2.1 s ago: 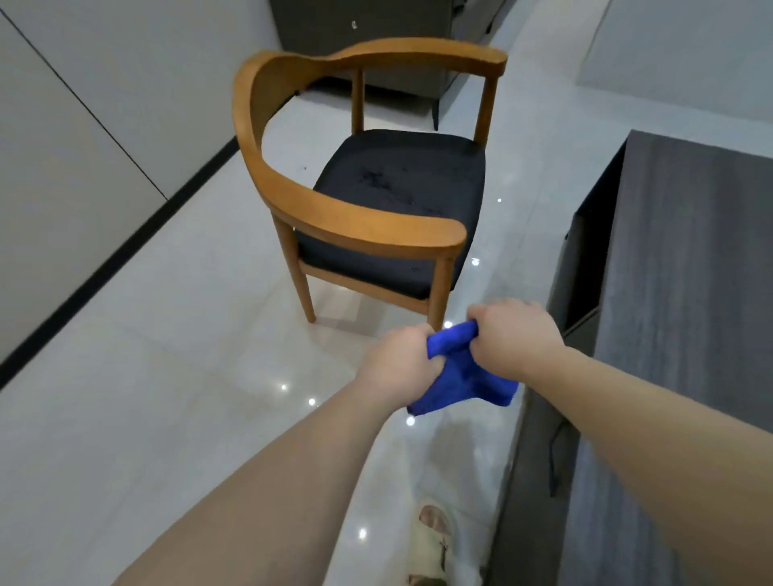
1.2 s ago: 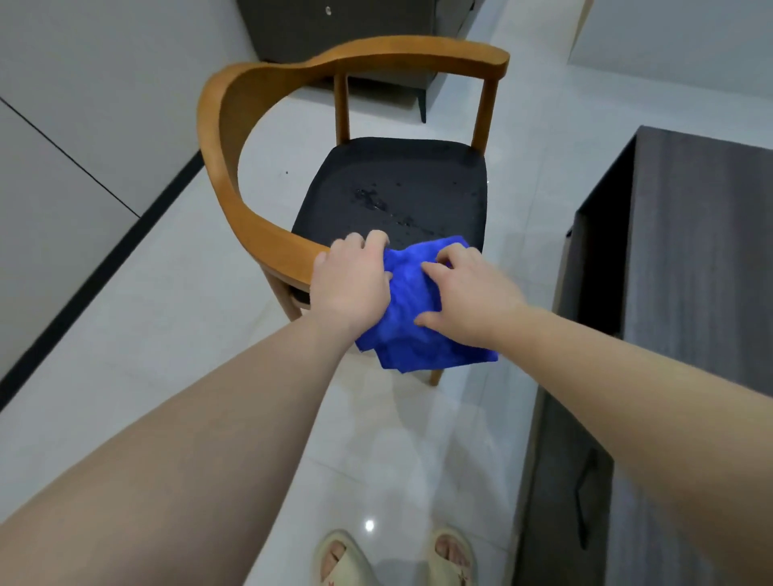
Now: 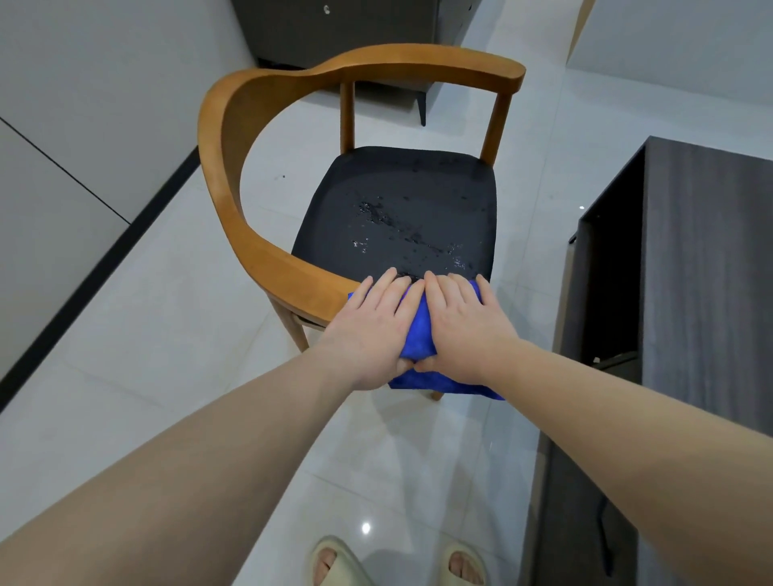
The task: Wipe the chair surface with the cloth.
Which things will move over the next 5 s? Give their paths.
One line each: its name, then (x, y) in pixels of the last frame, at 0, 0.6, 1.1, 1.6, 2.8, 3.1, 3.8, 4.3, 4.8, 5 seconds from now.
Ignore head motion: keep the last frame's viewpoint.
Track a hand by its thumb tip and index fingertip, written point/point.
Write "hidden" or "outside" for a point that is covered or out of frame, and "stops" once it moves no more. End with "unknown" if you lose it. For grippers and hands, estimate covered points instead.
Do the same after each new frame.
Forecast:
blue cloth: (419, 337) (388, 331) (361, 327) (331, 313) (281, 281) (264, 267) (229, 224) (214, 186) (216, 168) (208, 144)
left hand: (421, 350)/(420, 276) (341, 290)/(364, 276) (437, 335)/(418, 287) (386, 327)/(403, 285) (312, 303)/(344, 271) (291, 293)/(324, 265) (245, 252)/(279, 234) (229, 219)/(264, 211) (221, 205)/(253, 199) (212, 179)/(243, 175)
right hand: (406, 356)/(429, 267) (392, 355)/(420, 262) (443, 336)/(433, 308) (448, 344)/(443, 313) (332, 332)/(367, 296) (340, 328)/(366, 294) (290, 310)/(324, 279) (261, 299)/(319, 283) (242, 250)/(253, 250) (242, 251)/(253, 246)

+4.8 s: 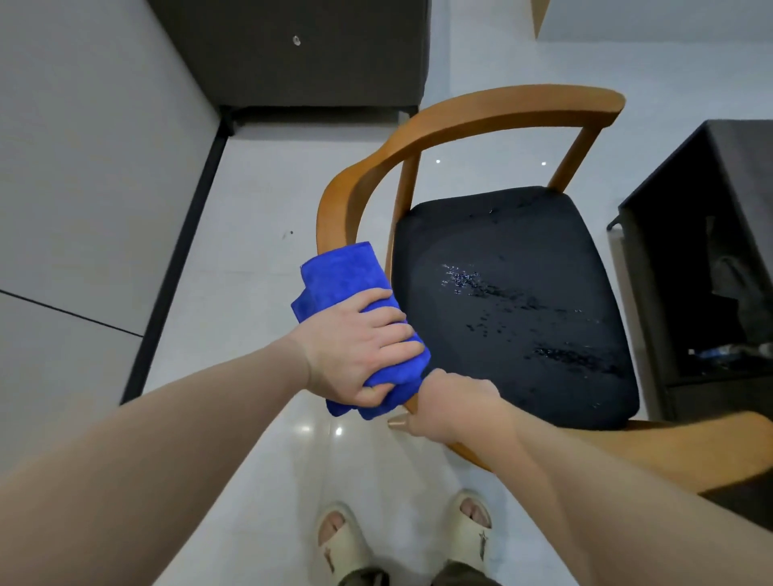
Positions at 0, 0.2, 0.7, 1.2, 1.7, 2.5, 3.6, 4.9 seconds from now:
blue cloth: (359, 327) (344, 303) (334, 266) (333, 254) (338, 238) (349, 200) (387, 158) (439, 115)
left hand: (394, 380)/(410, 349) (376, 352)/(393, 326) (371, 303)/(404, 281) (379, 264)/(350, 207) (367, 241)/(348, 181) (374, 199)/(373, 149) (406, 168)/(388, 124) (479, 139)/(474, 86)
right hand: (413, 412)/(430, 411) (413, 413)/(432, 409) (423, 413)/(424, 409) (356, 357)/(387, 348) (326, 314)/(342, 315) (307, 232)/(313, 233) (391, 183)/(390, 185) (501, 101)/(499, 88)

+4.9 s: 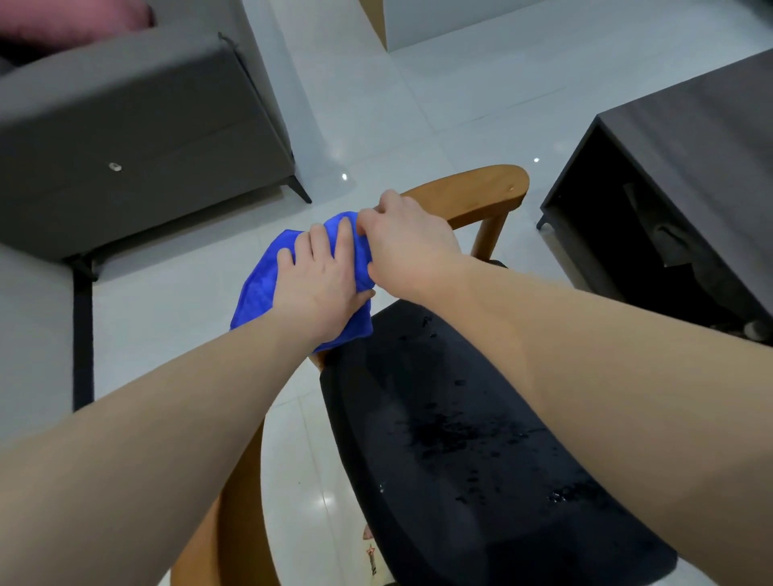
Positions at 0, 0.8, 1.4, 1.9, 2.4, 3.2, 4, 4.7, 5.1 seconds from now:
blue cloth: (308, 284) (375, 235) (444, 202) (501, 185) (507, 216) (495, 279) (442, 313) (370, 357) (361, 378)
left hand: (373, 282)/(338, 221) (435, 246)/(416, 177) (503, 222)/(499, 154) (549, 208)/(561, 193) (552, 267)/(564, 263) (515, 304)/(501, 270) (420, 330)/(435, 300) (350, 375)/(354, 353) (338, 414)/(335, 410)
right hand: (380, 247)/(370, 227) (457, 198)/(449, 197) (536, 186)/(526, 172) (593, 216)/(585, 216) (585, 278)/(588, 279) (544, 300)/(539, 269) (425, 345)/(441, 286) (351, 388)/(363, 327) (346, 415)/(347, 361)

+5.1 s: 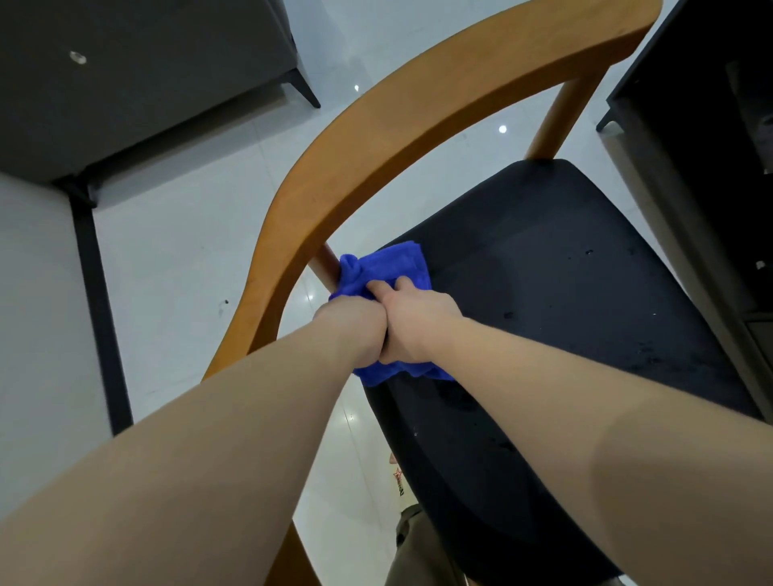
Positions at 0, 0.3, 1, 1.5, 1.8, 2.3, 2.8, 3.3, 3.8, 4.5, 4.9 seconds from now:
blue cloth: (389, 309) (385, 322) (409, 383) (440, 447) (462, 488) (487, 534) (509, 532) (581, 522) (532, 447) (457, 327) (439, 280)
left hand: (363, 351)/(360, 346) (372, 363)/(365, 356) (404, 432)/(403, 408) (440, 505)/(437, 472) (467, 550)/(459, 515) outside/(483, 557) (515, 583)/(504, 554) (585, 553)/(579, 543) (527, 464)/(524, 452) (444, 329)/(432, 312) (417, 287)/(406, 267)
right hand: (373, 352)/(372, 290) (382, 364)/(366, 307) (414, 439)/(390, 371) (452, 516)/(419, 436) (480, 563)/(438, 479) outside/(469, 526) outside/(502, 524) (615, 554)/(588, 510) (552, 471)/(539, 434) (455, 328)/(441, 290) (435, 289)/(426, 262)

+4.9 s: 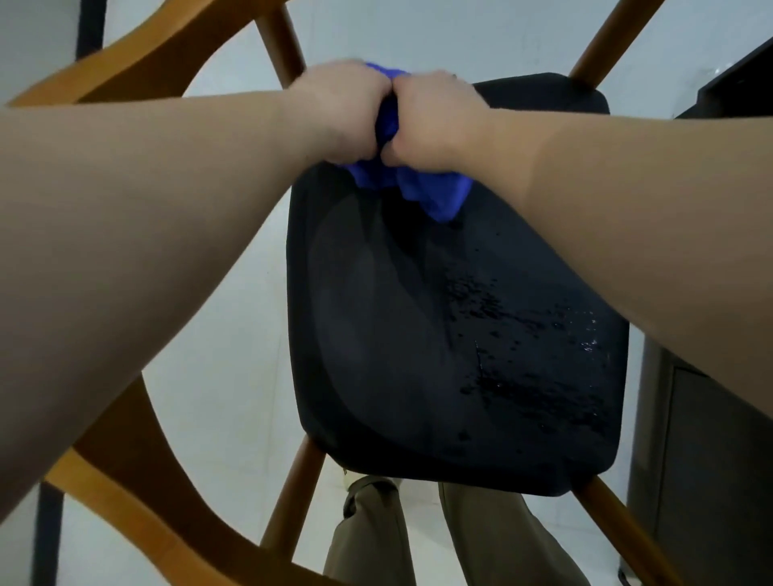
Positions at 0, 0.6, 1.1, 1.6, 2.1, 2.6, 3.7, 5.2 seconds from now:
blue cloth: (400, 145) (439, 252) (459, 344) (470, 445) (484, 465) (522, 144) (506, 128) (531, 443)
left hand: (373, 139)/(373, 115) (413, 276)/(407, 257) (435, 371)/(432, 346) (454, 486)/(450, 458) (462, 471)/(454, 436) (513, 152)/(501, 136) (494, 141)/(495, 134) (531, 493)/(530, 447)
right hand: (389, 148)/(395, 119) (430, 289)/(440, 266) (465, 386)/(433, 335) (487, 492)/(447, 431) (498, 462)/(485, 438) (536, 159)/(535, 125) (530, 144)/(518, 115) (563, 488)/(535, 438)

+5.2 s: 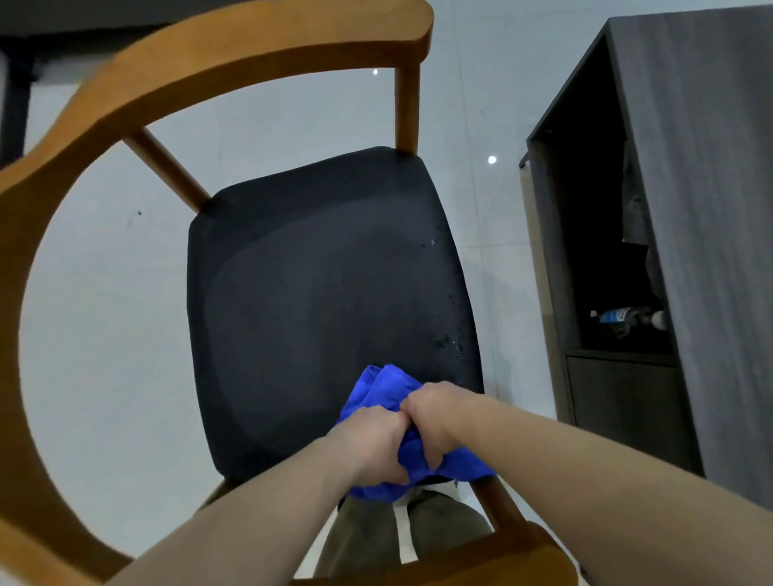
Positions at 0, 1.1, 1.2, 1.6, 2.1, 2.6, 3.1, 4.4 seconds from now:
blue cloth: (407, 433) (420, 158) (421, 170) (420, 198) (429, 264) (449, 355) (468, 428) (326, 204)
left hand: (406, 474)/(408, 437) (410, 161)/(404, 139) (411, 179)/(412, 153) (419, 201)/(420, 189) (443, 292)/(450, 265) (465, 390)/(471, 363) (477, 464)/(479, 437) (320, 238)/(321, 220)
right hand: (432, 464)/(414, 429) (424, 165)/(427, 154) (425, 180)/(430, 170) (444, 207)/(443, 187) (482, 290)/(472, 278) (497, 377)/(488, 369) (507, 453)/(495, 441) (346, 231)/(349, 217)

